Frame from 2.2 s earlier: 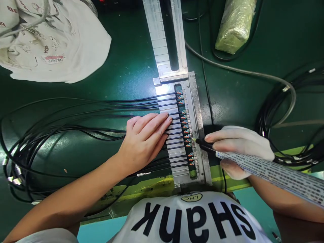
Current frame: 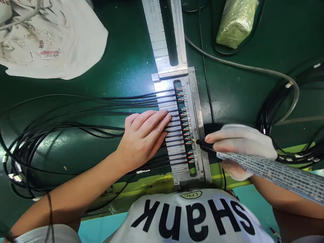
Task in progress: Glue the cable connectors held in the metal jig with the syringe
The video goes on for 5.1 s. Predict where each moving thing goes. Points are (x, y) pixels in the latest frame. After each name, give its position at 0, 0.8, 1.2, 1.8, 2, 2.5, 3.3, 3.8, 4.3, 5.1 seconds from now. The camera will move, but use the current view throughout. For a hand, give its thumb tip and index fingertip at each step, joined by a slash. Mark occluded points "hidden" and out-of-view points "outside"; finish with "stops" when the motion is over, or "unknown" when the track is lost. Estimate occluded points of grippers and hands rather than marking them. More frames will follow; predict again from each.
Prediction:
glue syringe with printed label: (270, 171) (321, 202) (281, 212) (276, 204) (275, 207) (275, 209) (275, 207) (274, 203) (276, 205) (277, 219)
right hand: (215, 160)/(212, 152) (263, 186)/(243, 166) (214, 180)/(214, 167) (212, 177)/(212, 166) (214, 176)/(212, 166) (216, 179)/(212, 167) (220, 181)/(213, 166) (218, 175)/(213, 164) (220, 175)/(214, 166) (225, 194)/(216, 178)

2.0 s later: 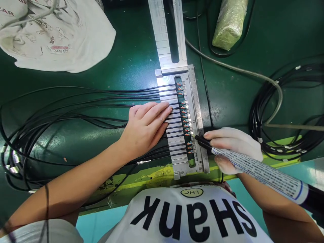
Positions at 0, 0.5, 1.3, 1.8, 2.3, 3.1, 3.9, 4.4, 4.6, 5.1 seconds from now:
glue syringe with printed label: (263, 173) (263, 174) (264, 173) (263, 169) (265, 172) (265, 183) (268, 185) (269, 185) (268, 184) (267, 180)
right hand: (211, 156)/(210, 147) (214, 157)/(209, 149) (216, 159)/(211, 149) (215, 153)/(211, 146) (217, 154)/(211, 148) (222, 169)/(213, 159) (222, 170)/(214, 161) (222, 169)/(215, 161) (222, 168)/(215, 160) (224, 166)/(215, 158)

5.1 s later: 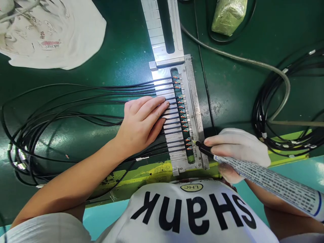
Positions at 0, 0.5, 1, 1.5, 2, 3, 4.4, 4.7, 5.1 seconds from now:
glue syringe with printed label: (267, 180) (266, 179) (271, 186) (278, 215) (270, 204) (274, 207) (273, 202) (274, 204) (278, 211)
right hand: (220, 164)/(212, 156) (220, 162)/(211, 153) (218, 167)/(212, 155) (221, 184)/(217, 170) (215, 175)/(212, 166) (216, 176)/(214, 168) (218, 173)/(214, 167) (216, 173)/(213, 168) (221, 178)/(216, 170)

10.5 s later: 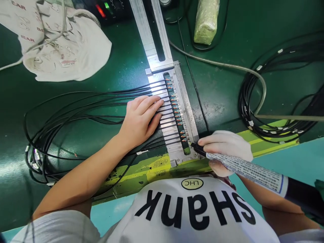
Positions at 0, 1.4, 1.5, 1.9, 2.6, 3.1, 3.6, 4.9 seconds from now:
glue syringe with printed label: (256, 174) (253, 170) (253, 169) (254, 168) (257, 171) (253, 152) outside outside
tape-wrapped block: (207, 19) (207, 19) (207, 19) (207, 19) (207, 19) (207, 19) outside (208, 37)
left hand: (159, 118)/(166, 102) (160, 118)/(166, 104) (160, 118)/(166, 104) (160, 117)/(166, 103) (159, 118)/(166, 103) (174, 95)/(180, 80) (208, 24)/outside (130, 187)/(135, 171)
right hand: (208, 160)/(204, 153) (208, 163)/(206, 157) (208, 162)/(206, 155) (207, 159)/(205, 153) (207, 160)/(205, 155) (242, 162)/(232, 149) unknown

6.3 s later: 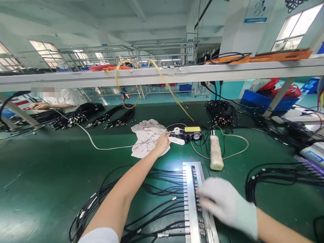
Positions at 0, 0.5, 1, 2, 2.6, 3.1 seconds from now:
metal jig with hinged lid: (198, 202) (200, 195) (200, 195) (204, 195) (230, 216) (305, 179)
bundle of black cables: (129, 202) (129, 202) (129, 202) (129, 202) outside (244, 176)
left hand: (174, 139)/(173, 134) (172, 139)/(170, 133) (162, 153)/(163, 144) outside (96, 241)/(102, 230) (250, 157)/(238, 148)
right hand: (200, 199)/(196, 192) (180, 136)/(176, 128) (181, 144)/(180, 135) outside/(207, 237) outside outside

